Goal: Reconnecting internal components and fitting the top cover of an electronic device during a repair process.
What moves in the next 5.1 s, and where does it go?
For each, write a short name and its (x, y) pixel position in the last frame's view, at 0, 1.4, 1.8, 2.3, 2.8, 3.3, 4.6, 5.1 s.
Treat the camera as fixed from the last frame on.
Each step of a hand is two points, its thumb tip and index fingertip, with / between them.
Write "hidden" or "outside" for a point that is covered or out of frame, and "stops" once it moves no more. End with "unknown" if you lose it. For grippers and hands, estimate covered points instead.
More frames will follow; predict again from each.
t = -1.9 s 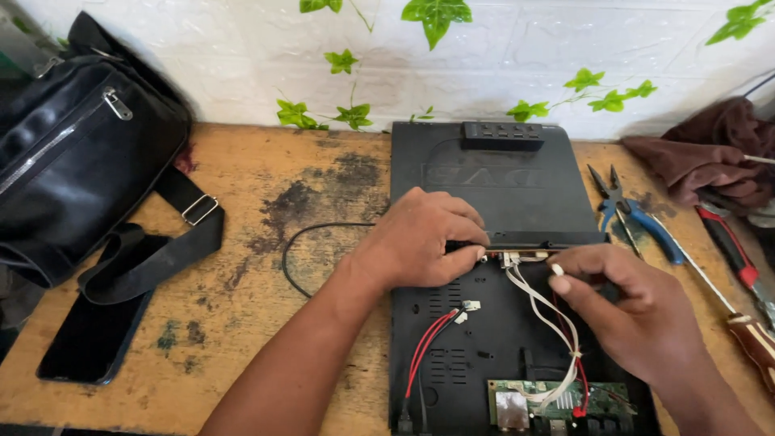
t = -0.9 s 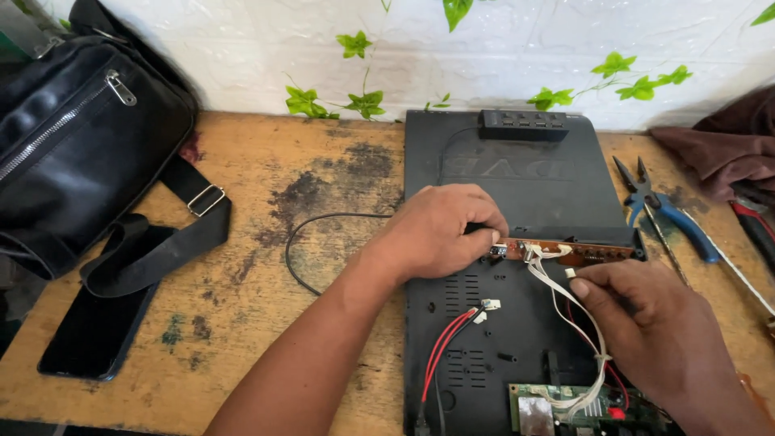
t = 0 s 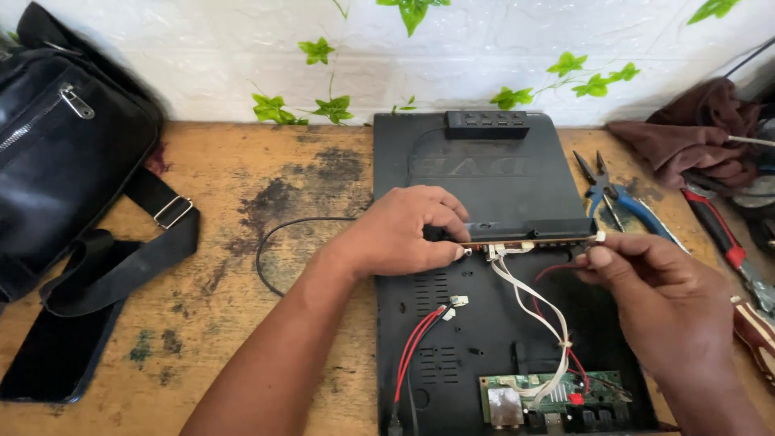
narrow display circuit board: (528, 245) (523, 244) (526, 245) (522, 246) (520, 244) (514, 249) (511, 248) (507, 252)
thin red wire with white connector: (599, 239) (593, 254) (601, 258) (574, 255) (561, 257) (594, 241) (617, 251) (621, 266)
left hand: (456, 250)/(465, 246) (453, 242)/(470, 228) (454, 244)/(469, 230) (454, 261)/(464, 250) (454, 264)/(463, 253) (441, 261)/(461, 253) (448, 260)/(472, 238) (442, 267)/(474, 235)
right hand: (595, 252)/(596, 244) (600, 273)/(598, 263) (609, 276)/(605, 265) (583, 270)/(579, 265) (572, 272)/(571, 267) (585, 259)/(592, 229) (582, 256)/(591, 237) (575, 263)/(580, 246)

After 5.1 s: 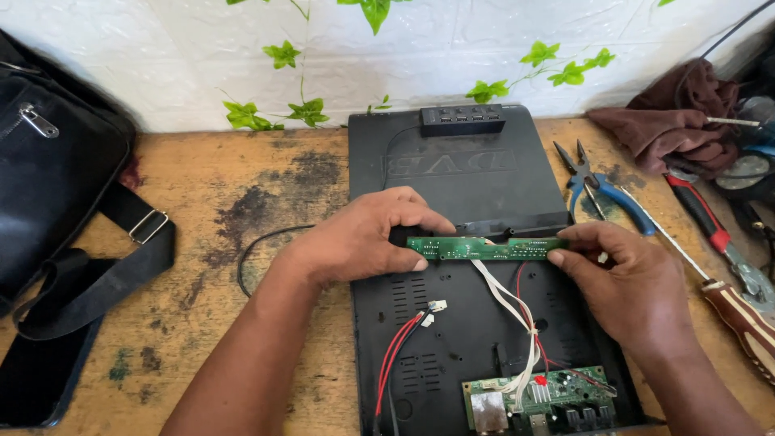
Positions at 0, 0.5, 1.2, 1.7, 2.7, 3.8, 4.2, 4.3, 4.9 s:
narrow display circuit board: (487, 248) (496, 239) (496, 229) (483, 230) (484, 232) (488, 244) (484, 249) (483, 249) (494, 254)
thin red wire with white connector: (602, 257) (612, 251) (606, 247) (558, 261) (556, 262) (530, 274) (529, 276) (527, 276) (522, 281)
left hand: (419, 267)/(451, 233) (430, 247)/(445, 220) (429, 201)/(423, 245) (426, 203)/(405, 237) (424, 195)/(436, 220) (422, 213)/(420, 219) (362, 166)/(347, 158) (366, 168)/(337, 159) (371, 175)/(347, 208)
right hand: (556, 255)/(561, 238) (570, 247)/(572, 227) (571, 238)/(565, 234) (560, 234)/(557, 235) (564, 234)/(558, 240) (561, 266)/(560, 254) (558, 266)/(557, 257) (557, 266)/(556, 258) (570, 184)/(566, 189)

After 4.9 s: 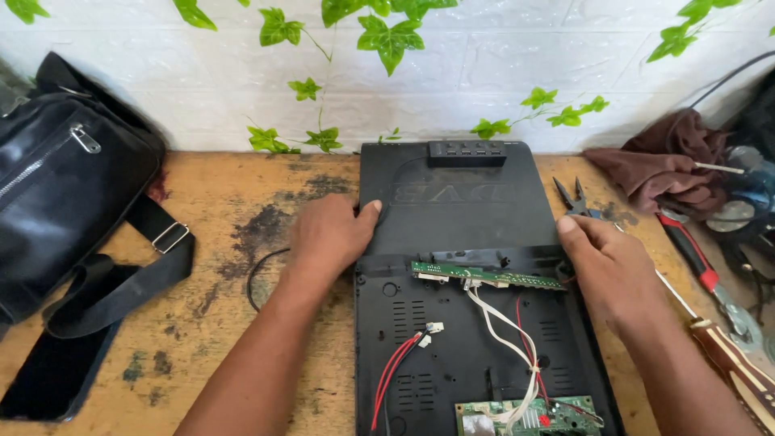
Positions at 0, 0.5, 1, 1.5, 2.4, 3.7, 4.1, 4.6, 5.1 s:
black DVD player top cover: (455, 195) (458, 193) (459, 193) (455, 180) (460, 192) (496, 171) (489, 174) (492, 175) (502, 176)
left hand: (378, 203)/(354, 231) (377, 198)/(365, 216) (378, 188)/(367, 181) (367, 175)/(367, 158) (368, 178)/(374, 180) (377, 186)/(363, 141) stops
right hand: (563, 222)/(562, 225) (547, 240)/(557, 216) (544, 246)/(551, 224) (546, 258)/(561, 245) (555, 262)/(567, 222) (603, 199)/(617, 167) (598, 206)/(613, 172) (600, 204)/(615, 171) (608, 203)/(613, 179)

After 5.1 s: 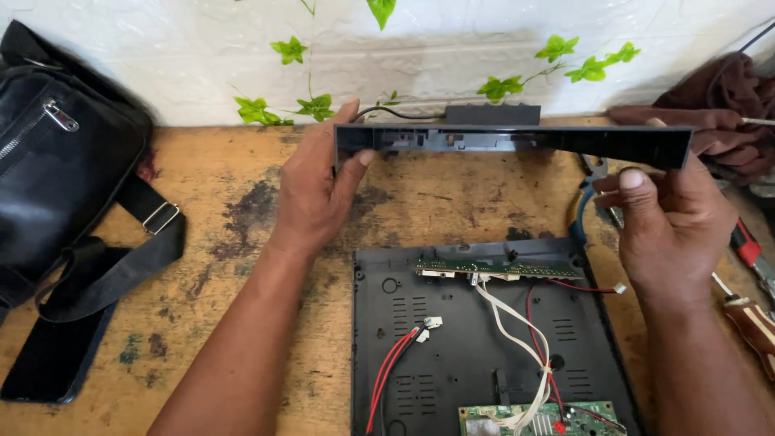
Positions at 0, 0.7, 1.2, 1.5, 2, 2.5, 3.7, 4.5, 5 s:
black DVD player top cover: (510, 137) (509, 135) (494, 108) (517, 106) (518, 110) (507, 111) (500, 101) stops
left hand: (365, 153)/(352, 107) (358, 153)/(350, 117) (374, 190)/(362, 113) (381, 184)/(373, 119) (383, 189)/(385, 140) (384, 192)/(387, 142) (386, 188)/(388, 145) stops
right hand: (633, 163)/(640, 135) (613, 170)/(624, 179) (586, 182)/(600, 126) (607, 176)/(625, 148) (494, 226)/(469, 206) (440, 212)/(415, 186) (439, 210)/(429, 204) (423, 214)/(421, 211) (448, 189)/(447, 203)

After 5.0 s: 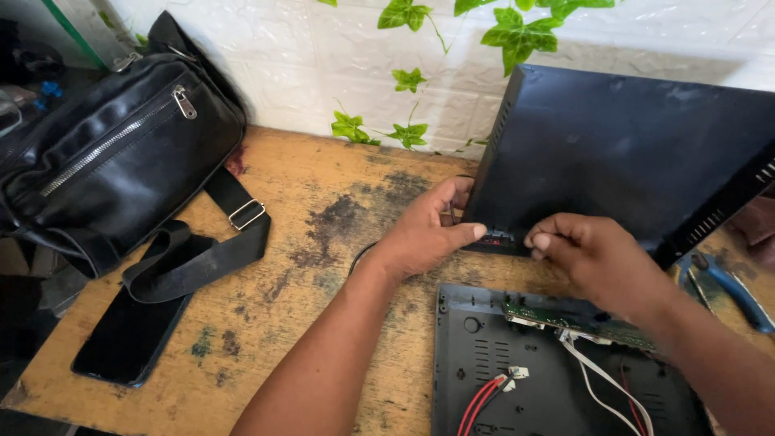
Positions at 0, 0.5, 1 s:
right hand: (536, 239)/(531, 253) (559, 261)/(549, 268) (526, 255)/(510, 236)

